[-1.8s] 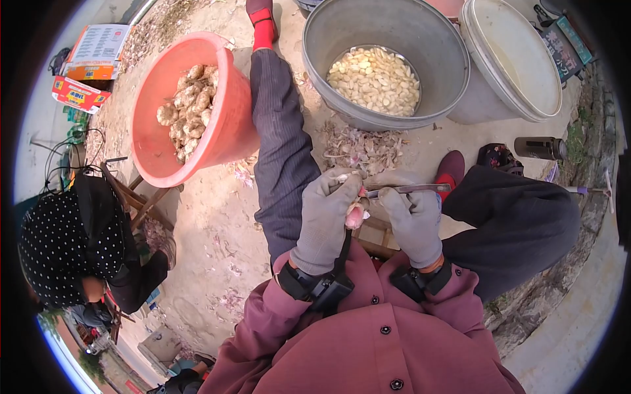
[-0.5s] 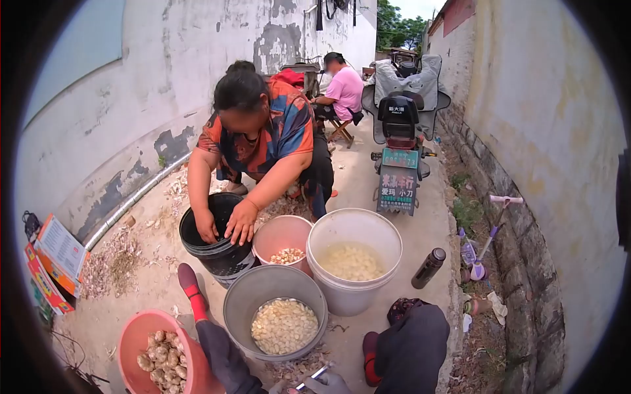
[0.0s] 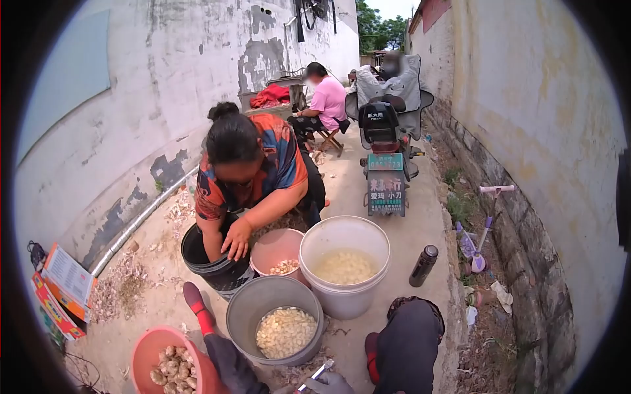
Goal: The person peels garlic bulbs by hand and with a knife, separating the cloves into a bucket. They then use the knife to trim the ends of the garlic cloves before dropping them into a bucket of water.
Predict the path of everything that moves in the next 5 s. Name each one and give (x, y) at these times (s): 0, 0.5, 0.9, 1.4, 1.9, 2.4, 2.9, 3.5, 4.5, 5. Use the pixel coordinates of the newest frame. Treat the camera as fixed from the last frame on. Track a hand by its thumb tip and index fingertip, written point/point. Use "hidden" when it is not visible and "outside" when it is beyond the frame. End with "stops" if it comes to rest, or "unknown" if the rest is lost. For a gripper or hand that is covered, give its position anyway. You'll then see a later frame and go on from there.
small garlic clove: hidden hidden outside (291, 392) (294, 393) (291, 390) outside outside outside outside
left hand: outside/(291, 389) outside outside outside/(287, 391) outside/(291, 390) (286, 393)/(284, 386) outside/(290, 390) outside/(277, 390) outside/(293, 393) outside/(292, 392)

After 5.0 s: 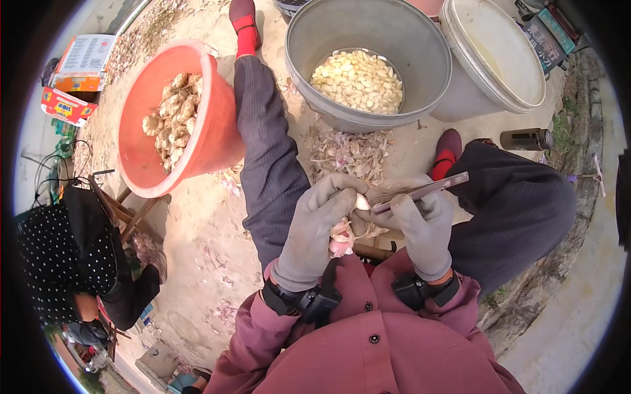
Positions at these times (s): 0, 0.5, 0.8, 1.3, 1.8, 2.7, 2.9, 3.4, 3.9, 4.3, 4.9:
small metal knife: (421, 192) (422, 196) (422, 196) (421, 196) (437, 174) (422, 183) (393, 172) (454, 197) (445, 153) (373, 183) (382, 192)
partly split pink garlic bulb: (341, 237) (342, 238) (345, 239) (345, 241) (345, 233) (334, 226) (346, 224) (315, 220) (333, 198) (348, 181) (346, 201)
small garlic clove: (361, 202) (363, 202) (364, 203) (364, 205) (363, 197) (355, 178) (368, 190) (424, 199) hidden hidden hidden
left hand: (348, 193)/(362, 192) (353, 188)/(366, 190) (354, 191)/(367, 190) (355, 196)/(366, 192) (355, 195)/(365, 183) (348, 181)/(348, 171) (363, 196)/(363, 183) (321, 181)/(332, 177) (306, 176)/(335, 168) (347, 173)/(345, 152) (357, 225)/(362, 185)
right hand: (391, 201)/(381, 190) (392, 203)/(385, 189) (391, 203)/(383, 191) (388, 204)/(383, 197) (416, 174)/(407, 171) (402, 194)/(389, 193) (383, 188)/(372, 193) (428, 201)/(434, 183) (428, 157)/(415, 147) (357, 189)/(359, 169) (360, 206)/(367, 191)

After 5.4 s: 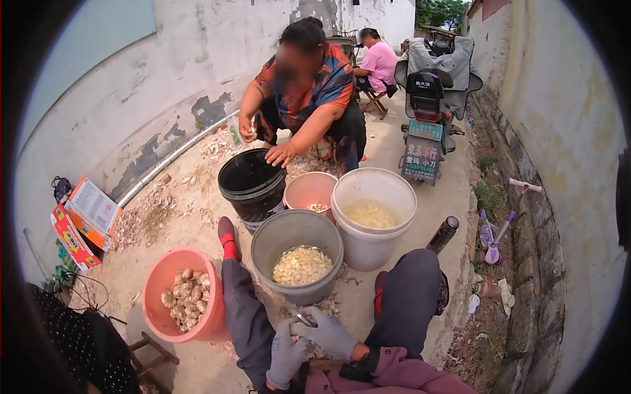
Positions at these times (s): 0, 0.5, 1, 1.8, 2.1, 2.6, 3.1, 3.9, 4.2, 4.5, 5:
small metal knife: (305, 319) (307, 315) (317, 316) (303, 319) (293, 321) (284, 311) (276, 308) (278, 309) (290, 309) (285, 309) (297, 311)
partly split pink garlic bulb: (297, 340) (302, 339) (308, 338) (302, 341) (288, 341) (277, 335) (268, 331) (270, 330) (262, 334) (263, 333) (244, 330)
left hand: (305, 337)/(299, 322) (314, 339)/(307, 326) (321, 341)/(315, 328) (310, 343)/(305, 332) (295, 344)/(287, 326) (285, 335)/(276, 318) (276, 332)/(270, 317) (276, 331)/(271, 322) (272, 330)/(268, 324) (272, 329)/(269, 326) (240, 321)/(246, 320)
right hand: (297, 325)/(299, 320) (303, 324)/(301, 326) (313, 326)/(302, 325) (298, 330)/(299, 336) (288, 332)/(284, 334) (280, 324)/(277, 325) (273, 328)/(274, 324) (275, 319)/(281, 328) (284, 323)/(286, 326) (281, 319)/(280, 328) (290, 313)/(289, 324)

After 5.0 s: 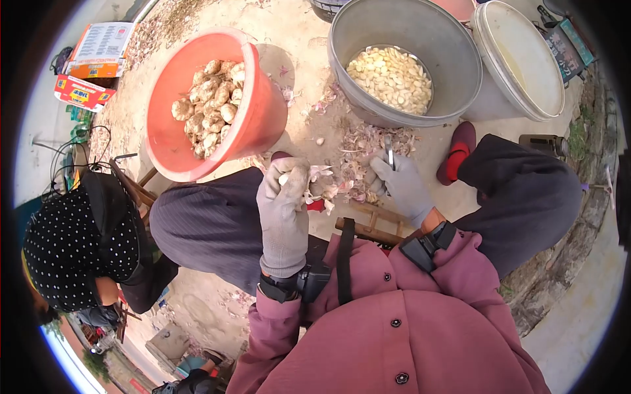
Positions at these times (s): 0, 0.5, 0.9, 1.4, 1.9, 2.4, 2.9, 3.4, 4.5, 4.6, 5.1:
small metal knife: (389, 155) (332, 144) (317, 140) (320, 140) (399, 174) (426, 179) (420, 174) hidden (377, 159) (391, 163) (405, 181)
partly split pink garlic bulb: (299, 187) (304, 178) (295, 156) (308, 162) (346, 209) (371, 206) (324, 199) (320, 182) (340, 211) (338, 211) (357, 214)
plump garlic clove: (334, 147) (320, 140) (330, 147) (348, 160) (379, 183) hidden hidden hidden hidden (369, 181) (369, 189)
left hand: (295, 169)/(305, 163) (289, 157)/(303, 163) (271, 149)/(299, 147) (292, 147)/(305, 144) (334, 186)/(347, 180) (399, 211)/(386, 177) (315, 173)/(322, 166) (315, 161)/(322, 153) (341, 181)/(348, 168) (340, 184)/(346, 169) (374, 203)/(370, 183)
right hand: (377, 155)/(368, 170) (332, 157)/(335, 149) (326, 151)/(318, 137) (314, 151)/(319, 154) (383, 171)/(374, 183) (399, 185)/(395, 180) (405, 171)/(391, 179) (382, 186)/(385, 178) (360, 173)/(371, 184) (364, 167)/(372, 186) (379, 192)/(373, 195)

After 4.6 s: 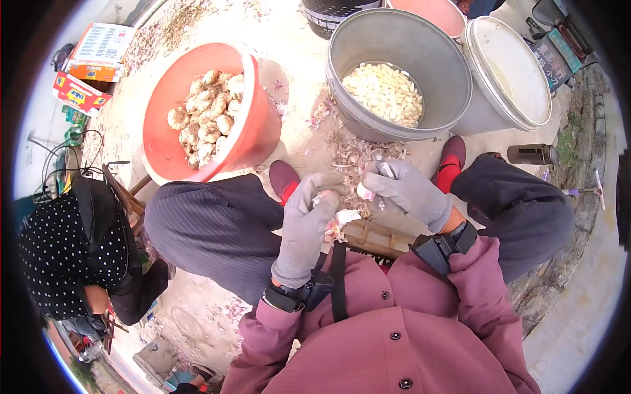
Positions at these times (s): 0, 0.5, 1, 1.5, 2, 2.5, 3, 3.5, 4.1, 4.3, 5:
small metal knife: (386, 172) (400, 190) (396, 183) (403, 180) (395, 178) (400, 180) (422, 185) (413, 186) (406, 190) (405, 183) (414, 173)
partly split pink garlic bulb: (335, 221) (354, 223) (350, 211) (351, 227) (354, 229) (359, 224) (354, 228) (354, 227) (356, 224) (360, 223) (366, 223)
pink-skinned garlic clove: hidden (350, 206) (345, 195) (341, 195) hidden hidden hidden hidden hidden hidden hidden
left hand: (338, 194)/(343, 179) (370, 212)/(366, 192) (366, 204)/(358, 191) (353, 194)/(356, 186) (356, 193)/(360, 191) (364, 191)/(367, 191) (357, 192)/(362, 189) (353, 185)/(361, 189) (357, 185)/(364, 190) (359, 187)/(366, 193) (370, 200)/(374, 196)
right hand: (361, 177)/(368, 195) (376, 200)/(369, 204) (372, 194)/(369, 192) (386, 181)/(368, 187) (381, 189)/(361, 184) (383, 175)/(365, 172) (416, 170)/(386, 179) (385, 204)/(376, 180) (379, 204)/(375, 184) (381, 198)/(376, 187) (397, 180)/(387, 175)

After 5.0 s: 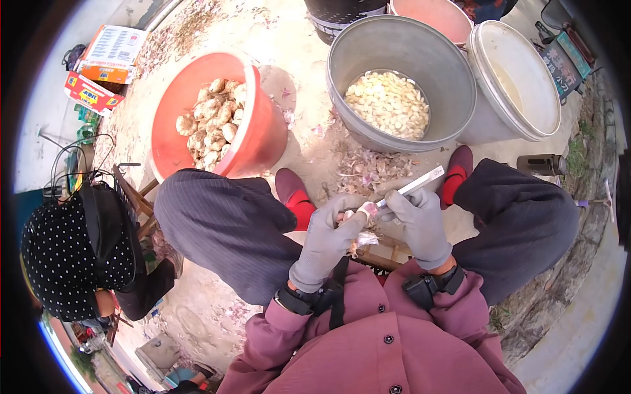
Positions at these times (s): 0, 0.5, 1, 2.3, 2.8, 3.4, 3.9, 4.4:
small metal knife: (410, 187) (409, 203) (414, 193) (412, 188) (413, 183) (405, 188) (416, 181) (418, 192)
partly split pink garlic bulb: (359, 237) (348, 238) (350, 242) (352, 240) (361, 231) (341, 203) (346, 190) (354, 241)
plump garlic clove: (368, 210) (353, 199) (358, 204) (366, 208) (363, 200) (337, 149) hidden hidden
pink-skinned garlic clove: hidden hidden hidden hidden hidden hidden (354, 153) (363, 207)
left hand: (363, 214)/(368, 210) (345, 202)/(353, 200) (354, 209)/(363, 202) (356, 206)/(363, 204) (360, 198)/(368, 202) (317, 146)/(349, 144) (348, 150)/(354, 142) (355, 203)/(366, 197)
right hand: (392, 195)/(383, 189) (377, 209)/(373, 191) (382, 203)/(375, 192) (385, 198)/(376, 189) (389, 194)/(380, 187) (385, 205)/(374, 202) (395, 193)/(389, 189) (389, 199)/(380, 185)

